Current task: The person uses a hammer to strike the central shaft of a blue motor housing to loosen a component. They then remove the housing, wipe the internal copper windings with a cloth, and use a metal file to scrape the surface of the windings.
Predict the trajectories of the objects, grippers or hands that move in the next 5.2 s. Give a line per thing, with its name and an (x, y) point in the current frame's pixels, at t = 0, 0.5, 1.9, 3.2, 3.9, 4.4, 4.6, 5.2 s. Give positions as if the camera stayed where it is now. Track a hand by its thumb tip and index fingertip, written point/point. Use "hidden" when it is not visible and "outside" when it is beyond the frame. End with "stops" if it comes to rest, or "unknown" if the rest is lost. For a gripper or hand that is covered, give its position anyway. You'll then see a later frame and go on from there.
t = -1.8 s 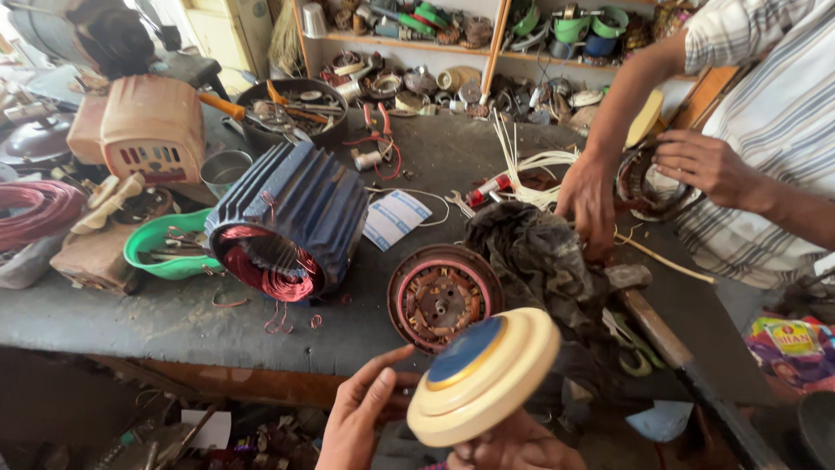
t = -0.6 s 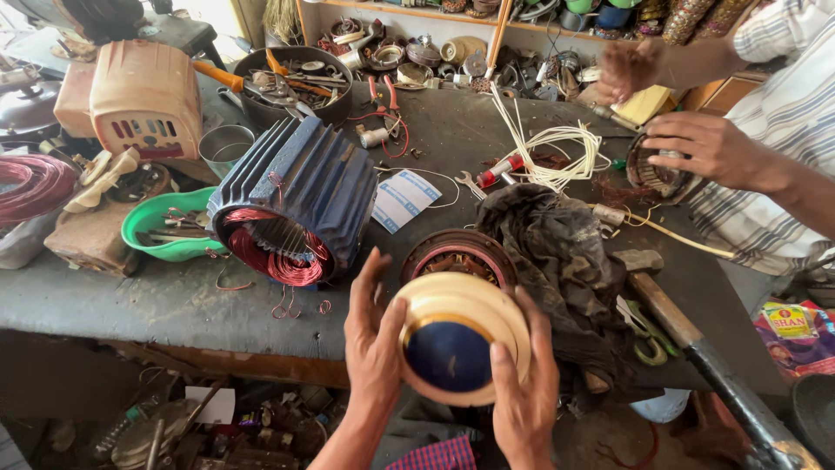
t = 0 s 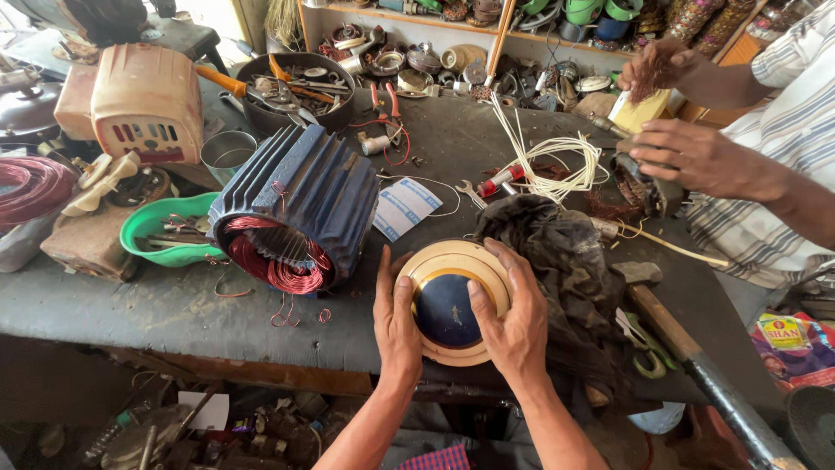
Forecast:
cream round fan cover with blue centre and rusty inside: (454, 303) (469, 305) (488, 340) (592, 258) (586, 271) stops
round blue motor housing with pink ring and copper windings: (468, 287) (468, 287) (468, 287) (457, 318) (456, 294) (467, 290) (463, 310) (445, 324)
flat metal file: hidden (580, 140) hidden hidden (602, 141) (641, 159) (660, 167) (732, 200)
left hand: (402, 279)/(388, 248) (429, 280)/(413, 248) (489, 387)/(433, 344) (458, 284)/(465, 247) (440, 278)/(455, 261) (443, 272)/(460, 258) (441, 264)/(459, 255) (416, 265)/(448, 285)
right hand: (477, 282)/(493, 247) (495, 284)/(512, 248) (541, 332)/(546, 296) (601, 296)/(596, 250) (549, 135)/(540, 131) (564, 149)/(556, 136) (571, 141)/(559, 128) (702, 163)/(704, 162)

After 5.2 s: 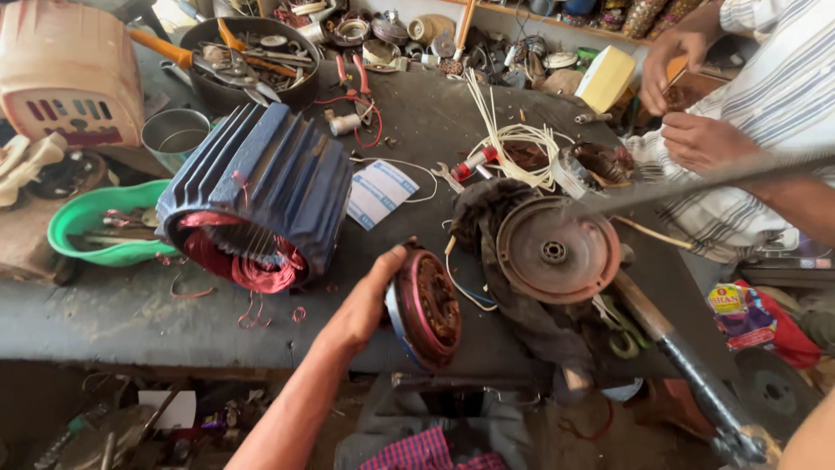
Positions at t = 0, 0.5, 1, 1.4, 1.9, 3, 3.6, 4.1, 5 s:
flat metal file: (698, 180) (642, 274) (495, 336) (495, 333) (486, 319) (491, 327) (475, 320) (504, 336) (475, 319)
left hand: (397, 249)/(428, 268) (398, 242)/(420, 273) (415, 253)/(400, 223) (416, 246)/(404, 222) (414, 238)/(404, 222) (418, 245)/(402, 223) (415, 252)/(396, 229) (417, 256)/(395, 227) (418, 258)/(392, 228)
right hand: (672, 144)/(674, 143) (602, 267)/(609, 249) (501, 373)/(507, 362) (502, 362)/(507, 350) (493, 360)/(500, 350) (500, 373)/(514, 317) (498, 378)/(496, 327) (505, 373)/(517, 332) (494, 380)/(491, 331)

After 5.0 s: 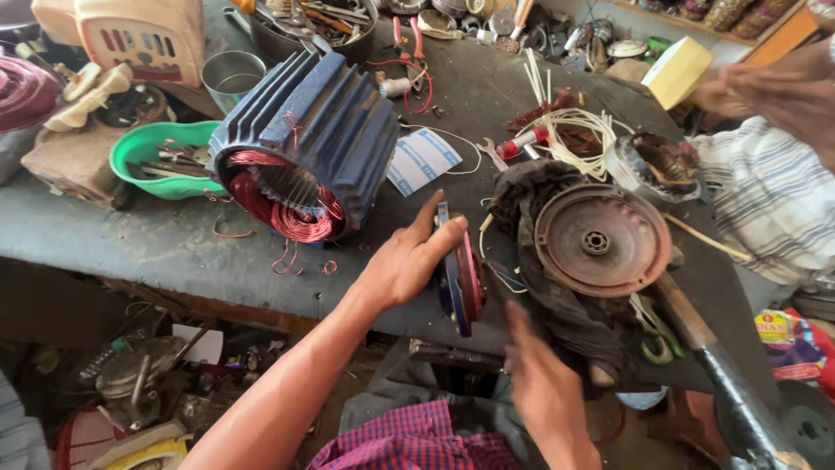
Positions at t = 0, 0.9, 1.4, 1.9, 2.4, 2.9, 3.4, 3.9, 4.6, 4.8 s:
round blue motor housing with pink ring and copper windings: (461, 272) (464, 287) (471, 292) (468, 286) (471, 285) (471, 286) (475, 286) (479, 285) (483, 293) (489, 297)
flat metal file: (502, 298) (528, 319) (560, 284) (548, 333) (512, 314) (514, 311) (558, 335) (540, 313) (554, 336) (564, 339)
left hand: (454, 227)/(429, 196) (466, 284)/(441, 209) (462, 247)/(452, 217) (462, 225)/(455, 216) (463, 222)/(458, 214) (465, 224)/(458, 215) (467, 228)/(454, 216) (470, 228)/(453, 214) (484, 260)/(494, 223) (486, 254)/(451, 220)
right hand: (513, 361)/(518, 312) (465, 354)/(553, 307) (504, 336)/(590, 279) (547, 368)/(564, 324) (530, 367)/(535, 321) (528, 369)/(533, 320) (543, 363)/(571, 327) (541, 364)/(556, 322) (548, 377)/(568, 334) (551, 381)/(575, 336)

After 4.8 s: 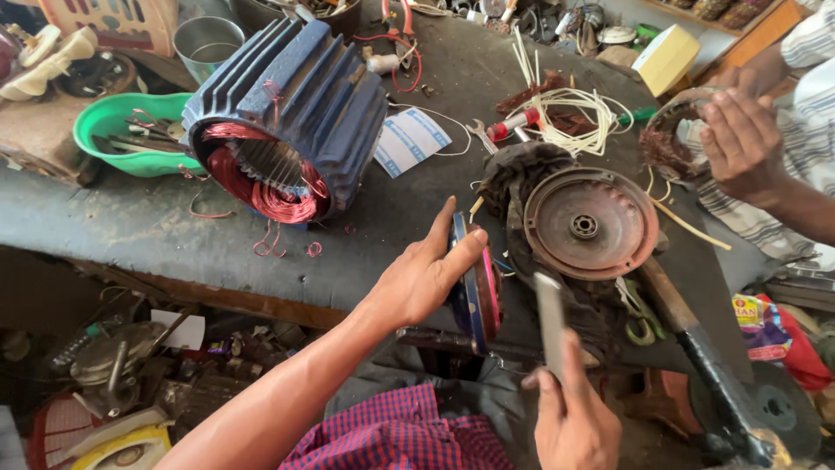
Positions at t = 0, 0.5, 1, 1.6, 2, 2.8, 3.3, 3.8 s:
round blue motor housing with pink ring and copper windings: (476, 285) (473, 290) (474, 288) (469, 273) (464, 264) stops
flat metal file: (552, 326) (521, 322) (573, 334) (548, 314) (550, 293) (498, 298) (531, 302) (529, 296)
left hand: (474, 241)/(437, 206) (479, 246)/(440, 204) (475, 244)/(441, 206) (488, 275)/(438, 187) (473, 264)/(437, 193) (468, 207)/(453, 221) (460, 203)/(459, 223) (470, 209)/(447, 215)
right hand: (539, 369)/(563, 324) (528, 379)/(540, 329) (521, 375)/(600, 330) (468, 345)/(570, 302) (460, 328)/(572, 277) (514, 359)/(519, 307) (526, 344)/(550, 301) (528, 347)/(547, 298)

